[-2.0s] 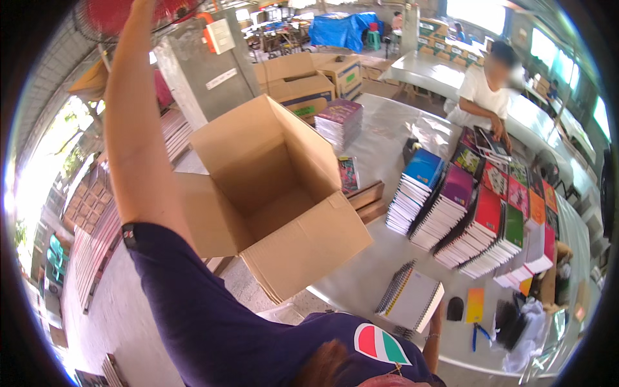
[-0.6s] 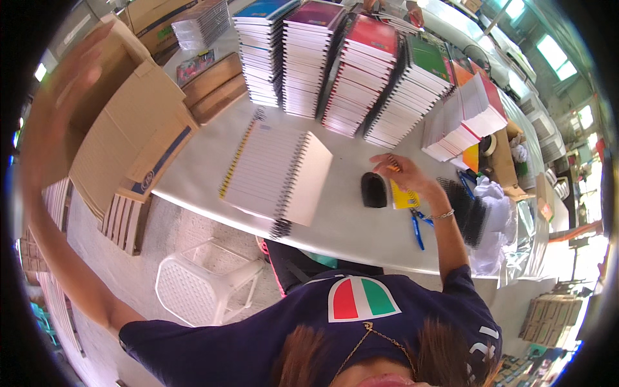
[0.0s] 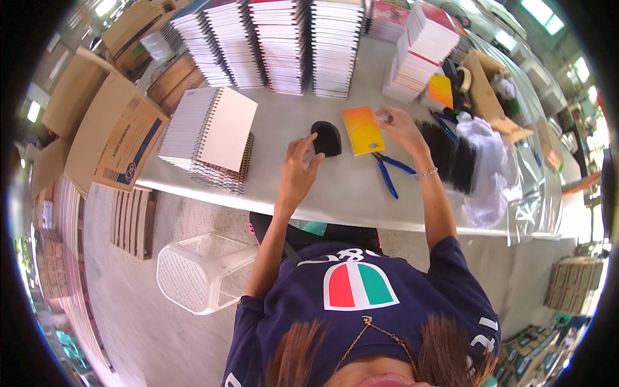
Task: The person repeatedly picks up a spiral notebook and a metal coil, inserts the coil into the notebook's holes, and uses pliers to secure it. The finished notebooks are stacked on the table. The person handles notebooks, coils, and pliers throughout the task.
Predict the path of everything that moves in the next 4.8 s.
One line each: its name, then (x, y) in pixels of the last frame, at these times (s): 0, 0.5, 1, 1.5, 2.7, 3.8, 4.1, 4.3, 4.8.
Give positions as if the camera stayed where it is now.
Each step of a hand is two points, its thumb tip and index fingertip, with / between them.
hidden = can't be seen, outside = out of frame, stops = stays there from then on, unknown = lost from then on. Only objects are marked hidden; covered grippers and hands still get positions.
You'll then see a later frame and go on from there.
yellow-orange notebook: (363, 131) (362, 128) (373, 121) (326, 166) (316, 169) stops
black metal spiral coil: hidden hidden hidden (404, 171) (363, 173) (366, 163) stops
black rubber pad: (326, 138) (325, 121) stops
left hand: (321, 159)/(315, 135) (326, 137)/(320, 120) (331, 135)/(322, 114) (319, 164)/(323, 154) (349, 173)/(333, 165) (345, 168)/(338, 158) stops
right hand: (376, 124)/(377, 113) (362, 121)/(359, 102) (380, 114)/(379, 95) (391, 154)/(392, 142) (366, 176)/(365, 170) (363, 166)/(360, 158) stops

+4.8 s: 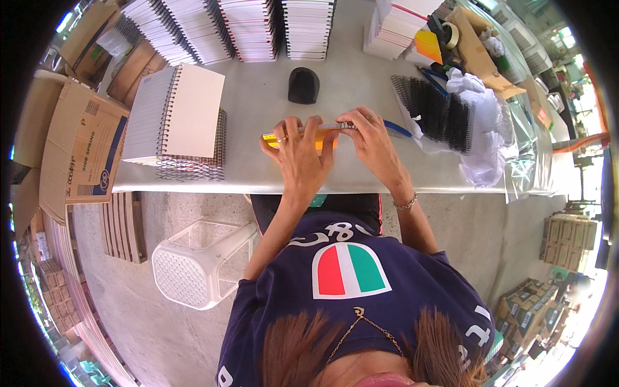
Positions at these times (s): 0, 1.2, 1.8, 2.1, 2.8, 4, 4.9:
black metal spiral coil: (353, 126) (355, 123) (331, 151) (335, 151) (351, 120) (353, 131) (361, 148)
left hand: (331, 135)/(320, 124) (329, 134)/(326, 123) (316, 138)/(318, 130) (321, 142)/(326, 132) (317, 137)/(313, 128) (326, 136)/(325, 128) (326, 146)/(310, 120)
right hand: (346, 131)/(341, 122) (360, 125)/(350, 110) (314, 149)/(326, 120) (321, 146)/(325, 135) (353, 130)/(351, 118) (347, 132)/(348, 125) (303, 108)/(309, 95)

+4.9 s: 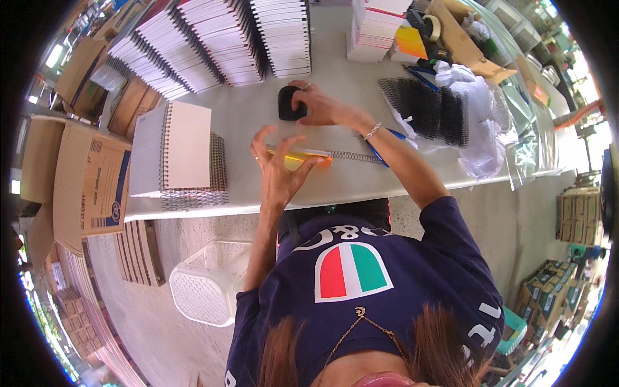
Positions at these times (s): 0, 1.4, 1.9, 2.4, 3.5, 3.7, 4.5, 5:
yellow-orange notebook: (301, 159) (301, 152) (300, 152) (299, 152) (321, 144) stops
black metal spiral coil: (354, 157) (361, 168) (349, 173) (328, 163) (328, 134) (327, 134) (322, 125) (317, 123)
black rubber pad: (292, 103) (342, 144) (336, 163) (327, 153) (314, 121) stops
blue-handled pliers: (382, 143) (382, 143) (382, 143) (382, 143) (375, 152) (317, 170) (323, 180) (375, 154)
left hand: (320, 160)/(300, 137) (320, 159)/(288, 136) (316, 163)/(291, 139) (321, 166)/(284, 127) (299, 144)/(300, 139) (301, 146)/(300, 138) (294, 155)/(295, 143) (295, 149)/(292, 148)
right hand: (294, 125)/(298, 111) (353, 162)/(354, 154) (361, 173)/(354, 161) (353, 170)/(349, 161) (359, 171)/(376, 138) (322, 189)/(324, 154) (334, 175)/(312, 168) (360, 137)/(357, 120)

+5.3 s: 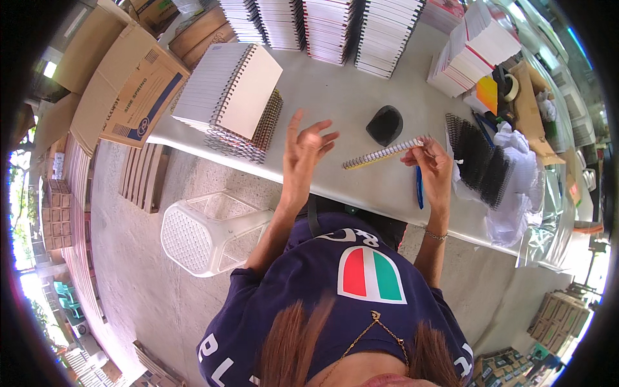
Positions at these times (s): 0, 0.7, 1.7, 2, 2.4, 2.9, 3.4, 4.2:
yellow-orange notebook: (383, 155) (391, 131) (210, 75) stops
yellow-orange notebook: hidden hidden (489, 93) (489, 93) (489, 93) (489, 93) (489, 93) (488, 122)
black metal spiral coil: (387, 151) (386, 109) (189, 68) (191, 70) (191, 70) hidden hidden hidden
black rubber pad: (385, 126) (385, 126) (385, 126) (385, 126) (385, 126) (385, 126) (385, 126) (407, 105)
left hand: (318, 134)/(303, 111) (290, 134)/(281, 110) (186, 109)/(182, 88) (185, 104)/(193, 87) (179, 107)/(191, 90) (165, 123)/(165, 103) (329, 151)/(338, 141) (403, 127)/(403, 104)
right hand: (413, 147)/(410, 141) (425, 133)/(419, 125) (243, 37)/(242, 37) (265, 42)/(268, 38) (324, 71)/(320, 71) (426, 91)/(423, 86) (491, 90)/(505, 100) (503, 134)/(505, 121)

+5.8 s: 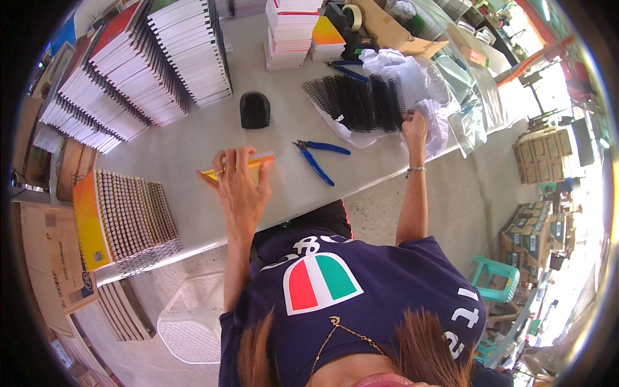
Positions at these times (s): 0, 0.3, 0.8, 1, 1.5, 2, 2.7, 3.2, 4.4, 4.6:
black metal spiral coil: hidden hidden (393, 104) (347, 103) (291, 144) (284, 146) (276, 140) (291, 177) (283, 172) (281, 170)
black rubber pad: (254, 110) (254, 110) (254, 110) (254, 110) (254, 110) (254, 110) (254, 110) (257, 109) (275, 144) (272, 159)
left hand: (263, 165)/(252, 152) (276, 155)/(253, 156) (274, 158)/(255, 156) (274, 157)/(258, 155) (273, 156)/(259, 151) (271, 154)/(258, 151) (246, 152)/(229, 142) (256, 176)/(223, 159) (259, 176)/(218, 149) (260, 173)/(213, 143)
right hand: (404, 115)/(408, 112) (404, 110)/(407, 111) (395, 90)/(393, 81) (343, 91)/(340, 86) (282, 151)/(280, 141) (283, 152)/(282, 145) (270, 145)/(273, 140) (264, 129)/(254, 103) (289, 155)/(282, 150) (296, 152)/(282, 151)

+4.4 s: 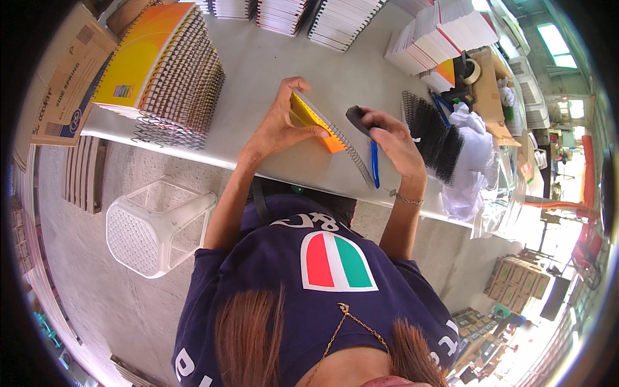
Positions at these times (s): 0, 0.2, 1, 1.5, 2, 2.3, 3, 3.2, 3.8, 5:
yellow-orange notebook: (315, 123) (317, 123) (327, 130) (322, 136) (325, 122) (326, 126) (332, 128) (330, 126) (330, 123) (147, 38)
black metal spiral coil: (348, 148) (349, 146) (338, 127) (336, 140) (329, 112) (333, 119) (338, 119) (336, 116) (330, 114) (160, 37)
black rubber pad: (362, 121) (355, 131) (348, 120) (344, 127) (358, 112) stops
blue-handled pliers: (375, 160) (375, 160) (375, 160) (375, 160) (375, 160) (384, 154) (314, 155) (317, 157) (338, 182) (390, 144)
left hand: (325, 136)/(307, 86) (328, 135)/(306, 77) (313, 122)/(312, 96) (305, 119)/(309, 103) (305, 115)/(306, 105) (307, 118)/(306, 112) (297, 127)/(306, 116) (295, 128)/(302, 115) (300, 131)/(306, 116) outside
right hand: (368, 139)/(359, 130) (381, 142)/(364, 132) (366, 126)/(346, 118) (364, 143)/(338, 126) (369, 128)/(385, 110) (372, 164)/(388, 146) (298, 161)/(310, 137) (299, 162)/(309, 138) (324, 158)/(316, 143) (382, 130)/(383, 124)

